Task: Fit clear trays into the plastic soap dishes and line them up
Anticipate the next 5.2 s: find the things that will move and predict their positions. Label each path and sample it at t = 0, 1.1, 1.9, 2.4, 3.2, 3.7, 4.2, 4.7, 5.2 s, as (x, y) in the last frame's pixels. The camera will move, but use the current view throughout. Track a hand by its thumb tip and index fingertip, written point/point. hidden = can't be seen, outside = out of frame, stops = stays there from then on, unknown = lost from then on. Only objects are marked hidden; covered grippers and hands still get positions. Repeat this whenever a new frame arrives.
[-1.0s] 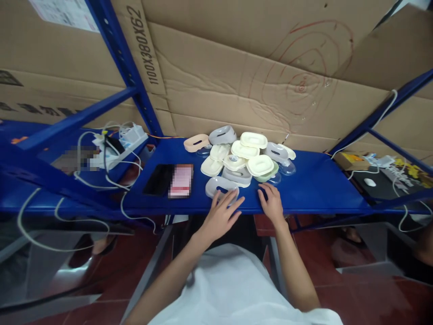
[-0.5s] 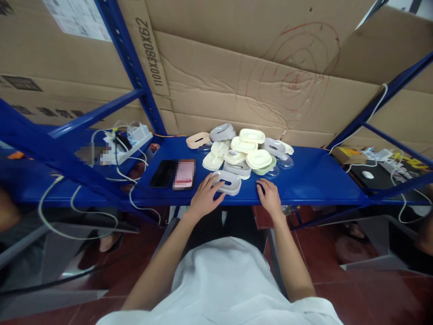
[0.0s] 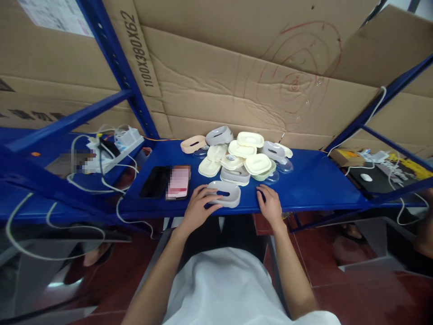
grey slotted soap dish: (224, 193) (218, 190) (227, 196) (218, 192) (217, 191) (218, 192) (248, 200) (295, 184) (296, 183)
cream oval tray: (258, 163) (232, 194) hidden hidden hidden hidden hidden hidden hidden
clear plastic cover: (232, 162) (232, 162) (232, 162) (229, 161) (219, 186) (218, 190) (249, 199) (296, 182) (296, 182)
grey soap dish with cream base: (235, 176) (235, 176) (235, 176) (235, 176) (235, 176) (235, 176) (235, 176) (235, 176) (230, 185)
left hand: (220, 205)/(222, 199) (218, 202)/(220, 194) (224, 208)/(227, 203) (214, 202)/(217, 197) (215, 202)/(204, 176) (214, 204)/(212, 185) (216, 204)/(215, 186) (227, 186)/(232, 175) (223, 191)/(226, 189)
right hand: (259, 194)/(256, 189) (230, 213)/(225, 203) (247, 189)/(240, 181) (226, 164)/(228, 159) (231, 194)/(223, 184) (227, 203)/(222, 188) (256, 214)/(253, 197) (292, 192)/(309, 179) (241, 197)/(238, 184)

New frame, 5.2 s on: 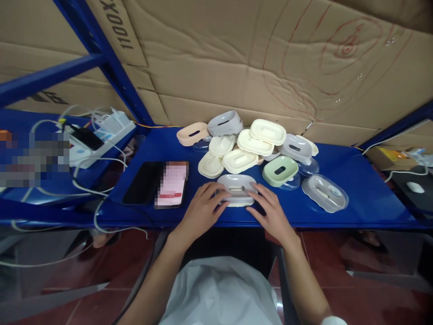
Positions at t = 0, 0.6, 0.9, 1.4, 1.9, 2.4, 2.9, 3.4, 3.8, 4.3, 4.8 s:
grey soap dish with cream base: (237, 190) (229, 199) (230, 201) hidden hidden hidden (232, 194) (232, 194) (232, 194) (231, 197) (231, 203)
green slotted soap dish: (280, 171) (280, 171) (285, 169) (233, 192) (232, 191) (231, 190) (223, 165) (232, 153) (237, 158) (236, 173) (236, 173)
cream oval tray: (268, 132) (268, 132) (268, 132) (268, 132) (277, 202) (277, 199) (359, 188) (352, 189) stops
cream oval tray: (240, 160) (243, 171) (234, 166) stops
clear plastic cover: (291, 181) (291, 181) (291, 181) (291, 181) (291, 181) (291, 181) (291, 181) (291, 181) (288, 180) (287, 186) (232, 201)
left hand: (227, 200)/(231, 197) (222, 214)/(223, 210) (222, 215)/(224, 211) (223, 215)/(222, 190) (221, 207)/(220, 192) (224, 206)/(223, 190) (220, 182)/(215, 169) (228, 163)/(223, 154) (230, 176)/(223, 156) (233, 211)/(231, 187) (228, 218)/(222, 184)
right hand: (250, 207)/(247, 191) (261, 186)/(253, 175) (277, 183)/(277, 172) (219, 219)/(218, 196) (281, 192)/(282, 184) (273, 214)/(269, 206) (361, 185)/(363, 195) (306, 199)/(303, 191) (276, 196)/(280, 181) (285, 194)/(290, 183) (238, 220)/(235, 203)

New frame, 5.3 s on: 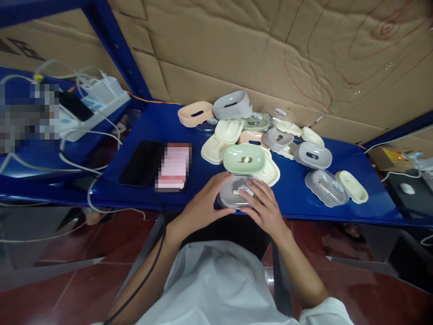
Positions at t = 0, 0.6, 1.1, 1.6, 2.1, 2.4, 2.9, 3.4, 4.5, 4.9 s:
grey soap dish with cream base: (238, 193) (247, 193) (366, 153) (353, 158) (344, 161) stops
green slotted soap dish: (244, 159) (244, 159) (244, 159) (244, 159) (244, 159) (244, 159) (251, 159) (250, 182) (235, 189) (233, 185)
cream oval tray: (352, 186) (352, 186) (352, 186) (352, 186) (353, 187) (372, 202) (251, 207) (245, 199) hidden hidden
clear plastic cover: (239, 191) (249, 193) (368, 151) (354, 156) (345, 160) stops
clear plastic cover: (278, 137) (278, 137) (278, 137) (278, 137) (278, 137) (278, 137) (278, 137) (278, 137) (272, 131) (278, 129)
left hand: (235, 208)/(233, 175) (228, 200)/(231, 173) (239, 195)/(248, 180) (238, 195)/(244, 178) (239, 195)/(244, 178) (239, 194)/(244, 178) (234, 173)/(237, 168) (234, 200)/(241, 197) (229, 204)/(233, 202) (230, 203)/(234, 200)
right hand: (242, 208)/(240, 191) (252, 211)/(260, 194) (352, 169)/(379, 155) unknown

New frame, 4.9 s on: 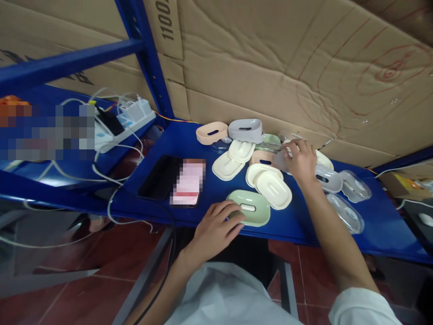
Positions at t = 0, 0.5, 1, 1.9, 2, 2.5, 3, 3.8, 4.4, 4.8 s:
green slotted soap dish: (248, 208) (247, 208) (249, 211) (245, 212) (244, 213) (247, 212) (422, 236) (384, 229) stops
cream oval tray: (273, 190) (273, 190) (273, 190) (273, 190) (273, 190) (273, 190) (273, 190) (252, 209) (248, 204) (246, 205)
clear plastic cover: (288, 152) (276, 207) (251, 215) (246, 210) (246, 211) (249, 211) (432, 239) (387, 227) stops
grey slotted soap dish: (281, 161) (281, 161) (281, 161) (281, 161) (281, 161) (281, 161) (281, 161) (287, 163) (279, 166) (262, 190)
left hand: (241, 224)/(245, 221) (238, 223)/(242, 206) (239, 229)/(241, 200) (239, 230)/(238, 198) (239, 229)/(239, 198) (239, 227)/(238, 202) (243, 224)/(250, 205) (239, 219)/(244, 217) (237, 218)/(245, 205) (238, 217)/(242, 207)
right hand: (284, 150)/(283, 146) (290, 205)/(277, 192) (253, 231)/(257, 205) (249, 228)/(244, 211) (249, 229)/(244, 211) (249, 230)/(252, 208) (380, 239)/outside (298, 177)/(297, 163) (288, 182)/(285, 174) (269, 214)/(270, 202)

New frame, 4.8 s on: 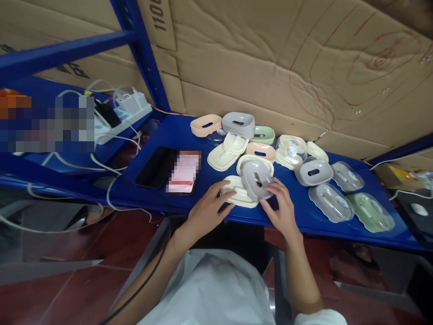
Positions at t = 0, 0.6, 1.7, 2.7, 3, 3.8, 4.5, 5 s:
cream oval tray: (239, 191) (240, 202) hidden hidden hidden hidden hidden hidden
cream oval tray: (252, 162) (252, 162) (252, 162) (252, 162) (252, 162) (252, 162) (255, 173) (240, 181)
grey slotted soap dish: (257, 180) (243, 190) (243, 195) (242, 196) (241, 197) (300, 197) (368, 180) (371, 184)
clear plastic cover: (292, 150) (292, 150) (293, 154) (278, 170) (241, 194) (303, 195) (370, 179) (373, 183)
grey slotted soap dish: (315, 172) (315, 172) (315, 172) (315, 172) (315, 172) (315, 172) (315, 172) (304, 172)
left hand: (232, 204)/(236, 194) (232, 207)/(239, 189) (234, 208)/(236, 203) (231, 207)/(233, 182) (231, 207)/(232, 179) (230, 207)/(236, 184) (239, 197)/(250, 183) (231, 197)/(237, 191)
right hand: (262, 200)/(263, 189) (255, 211)/(250, 202) (284, 166)/(291, 150) (269, 181)/(274, 160) (244, 212)/(241, 193) (296, 212)/(320, 195) (380, 164)/(377, 169) (292, 181)/(290, 173)

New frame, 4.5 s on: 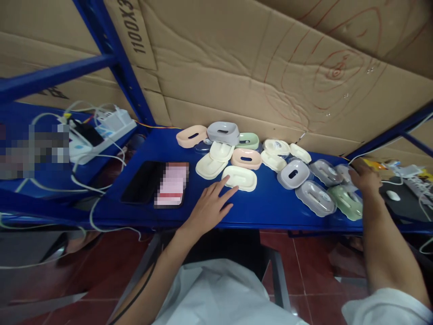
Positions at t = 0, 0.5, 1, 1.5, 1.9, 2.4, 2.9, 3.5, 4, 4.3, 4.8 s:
cream oval tray: (239, 178) (228, 188) (225, 199) (227, 201) hidden hidden hidden hidden hidden hidden hidden
grey slotted soap dish: (294, 174) (286, 173) (229, 189) (228, 190) (225, 190) (240, 192) (243, 197) (239, 198) (238, 199) stops
clear plastic cover: hidden (299, 170) (299, 170) (299, 170) (299, 170) (299, 170) (299, 170) (299, 167) (290, 163) (238, 195) (237, 199)
cream oval tray: (210, 165) (210, 165) (210, 165) (210, 165) (210, 165) (213, 175) stops
left hand: (229, 203)/(238, 188) (220, 204)/(226, 198) (217, 204)/(224, 184) (220, 202)/(223, 190) (221, 199)/(221, 183) (213, 188)/(215, 187) (209, 195)/(215, 187) (223, 211)/(227, 204) (225, 212)/(225, 202) (225, 211)/(221, 186) (225, 212)/(224, 189)
right hand: (352, 159)/(351, 164) (278, 182)/(276, 175) (242, 213)/(236, 203) (237, 209)/(232, 202) (237, 209)/(230, 199) (249, 207)/(245, 201) (254, 199)/(260, 180) (294, 169)/(302, 161) (282, 166)/(287, 154) (245, 211)/(239, 193) (242, 217)/(232, 203)

